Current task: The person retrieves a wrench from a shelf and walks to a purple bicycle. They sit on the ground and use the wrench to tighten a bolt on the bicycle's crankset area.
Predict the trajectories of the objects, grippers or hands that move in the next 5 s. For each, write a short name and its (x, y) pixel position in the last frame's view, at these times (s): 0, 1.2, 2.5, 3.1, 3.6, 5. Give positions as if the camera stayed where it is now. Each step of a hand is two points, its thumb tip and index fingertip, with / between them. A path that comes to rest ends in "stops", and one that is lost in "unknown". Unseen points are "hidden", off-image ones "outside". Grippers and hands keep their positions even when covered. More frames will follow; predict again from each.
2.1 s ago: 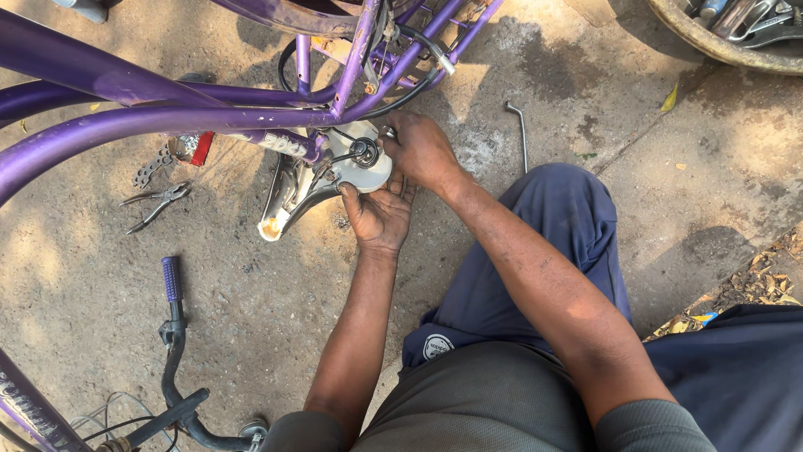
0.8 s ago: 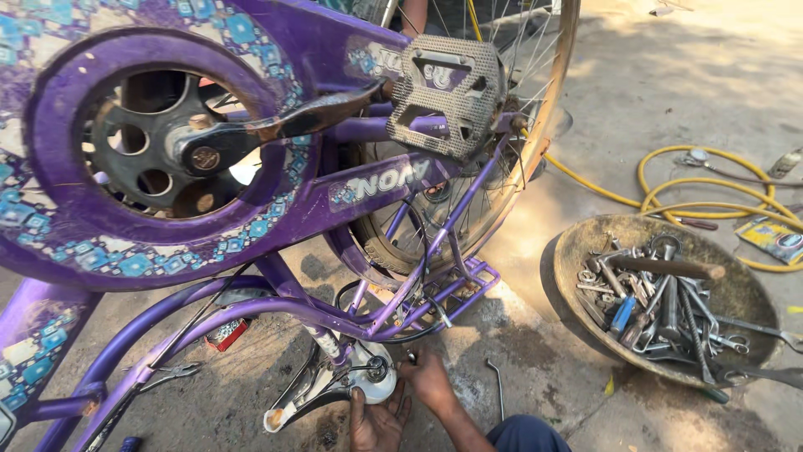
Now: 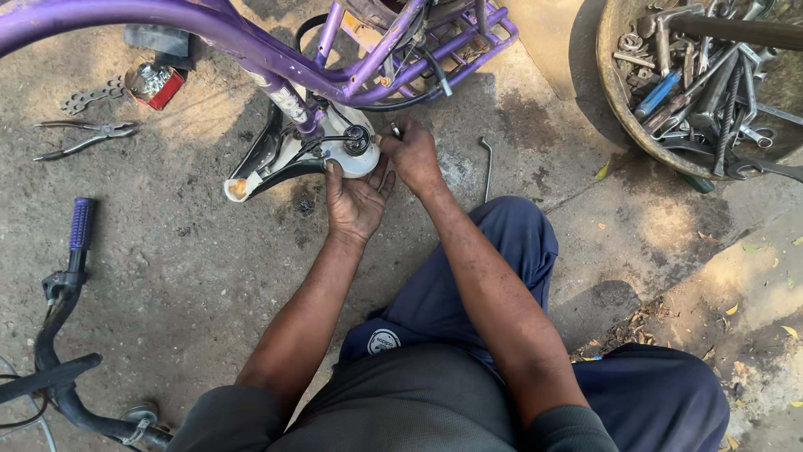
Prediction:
small metal wrench: (397, 129) (412, 127) (392, 126) (402, 141) (375, 133) (387, 118)
right hand: (373, 136)/(379, 135) (390, 132)/(393, 129) (375, 133)/(380, 136) (390, 143)/(393, 141) (367, 138)/(374, 133) (369, 120)/(374, 124)

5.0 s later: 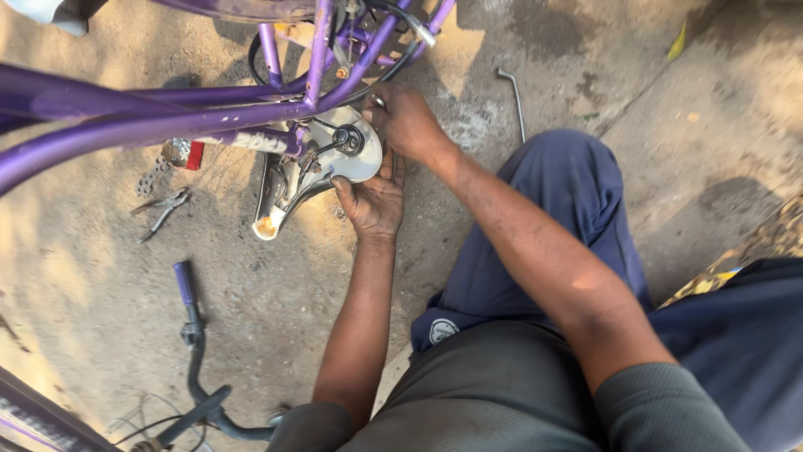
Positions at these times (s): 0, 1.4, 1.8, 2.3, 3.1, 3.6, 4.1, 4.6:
small metal wrench: (379, 102) (405, 111) (367, 118) (368, 116) (383, 112) (388, 153) (385, 146) (388, 138)
right hand: (362, 112)/(369, 113) (388, 116)/(395, 109) (363, 123)/(348, 107) (358, 125)/(349, 108) (373, 130)/(369, 113) (378, 154)/(388, 148) (366, 154)/(380, 148) (376, 152)/(385, 140)

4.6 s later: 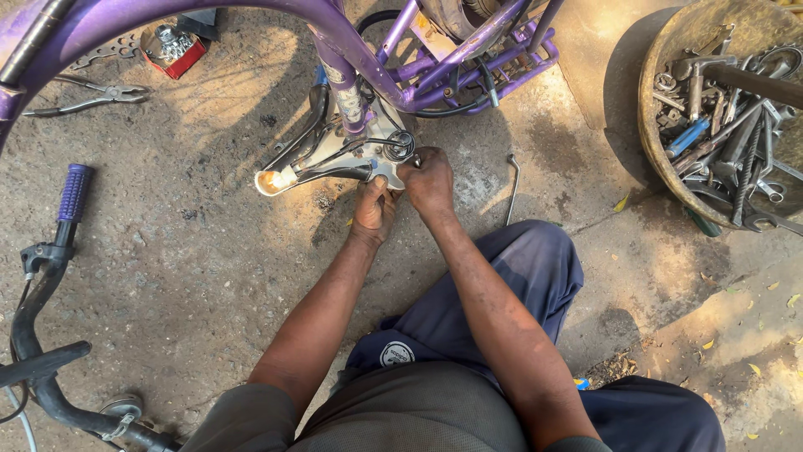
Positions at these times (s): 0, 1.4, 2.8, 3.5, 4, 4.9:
small metal wrench: (417, 161) (416, 164) (445, 153) (435, 150) (442, 160) (436, 143)
right hand: (402, 166)/(410, 161) (407, 172)/(419, 160) (432, 161)/(433, 151) (425, 156)/(430, 144) (424, 156)/(428, 153) (418, 149)/(427, 146)

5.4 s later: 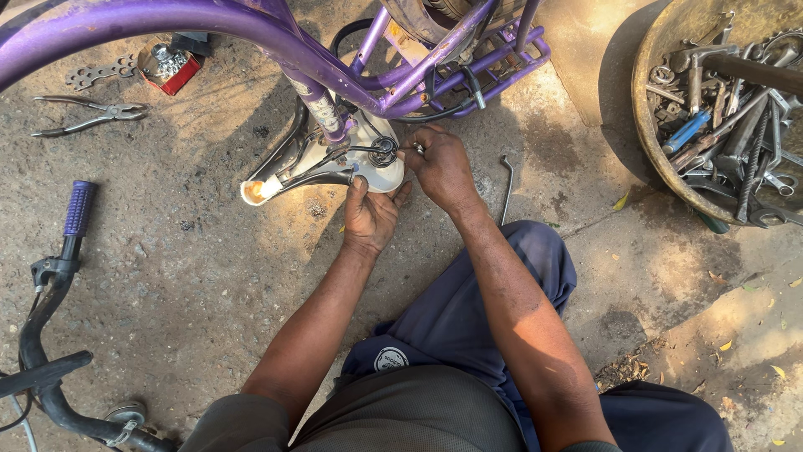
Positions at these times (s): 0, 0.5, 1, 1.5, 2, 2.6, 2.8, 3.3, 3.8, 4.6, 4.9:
small metal wrench: (418, 148) (425, 149) (425, 150) (428, 152) (427, 159) (428, 155) (430, 162) (427, 153) (426, 154) (419, 139) (422, 138)

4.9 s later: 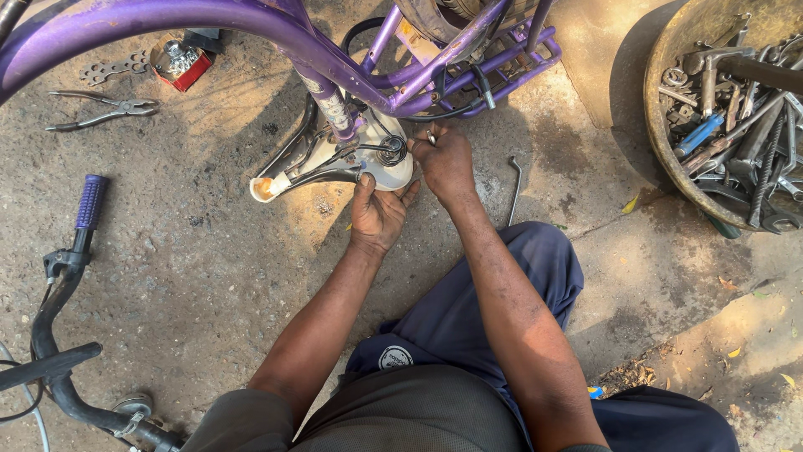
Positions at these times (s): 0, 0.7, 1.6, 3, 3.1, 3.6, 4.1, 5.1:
small metal wrench: (432, 139) (440, 144) (431, 150) (427, 159) (430, 158) (425, 157) (411, 162) (362, 194)
right hand: (409, 143)/(418, 147) (420, 143)/(427, 149) (413, 148)/(421, 153) (412, 154)/(419, 157) (410, 153)/(417, 157) (405, 153)/(410, 152) (401, 161)/(404, 154) (367, 205)/(359, 157)

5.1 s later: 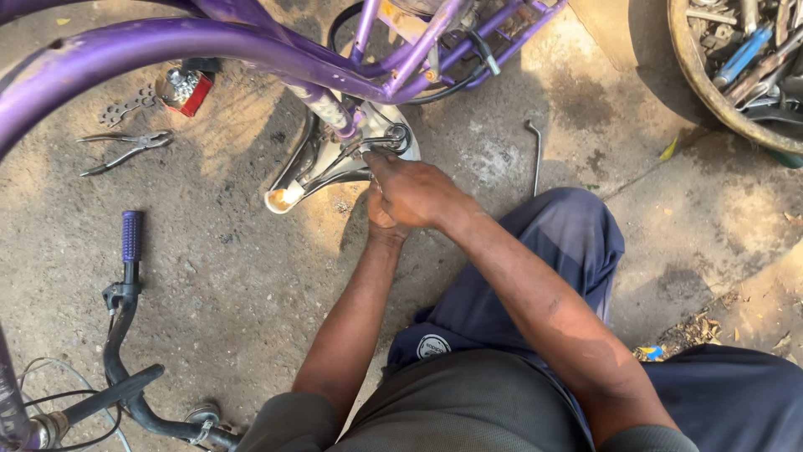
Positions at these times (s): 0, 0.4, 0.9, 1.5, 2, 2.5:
small metal wrench: (378, 186) (371, 179) (376, 179) (417, 188) (415, 187) (452, 135)
right hand: (385, 195)/(369, 148) (382, 196)/(371, 148) (392, 192)/(375, 145) (411, 189)/(405, 164) (414, 193)/(416, 159) (428, 136)/(429, 129)

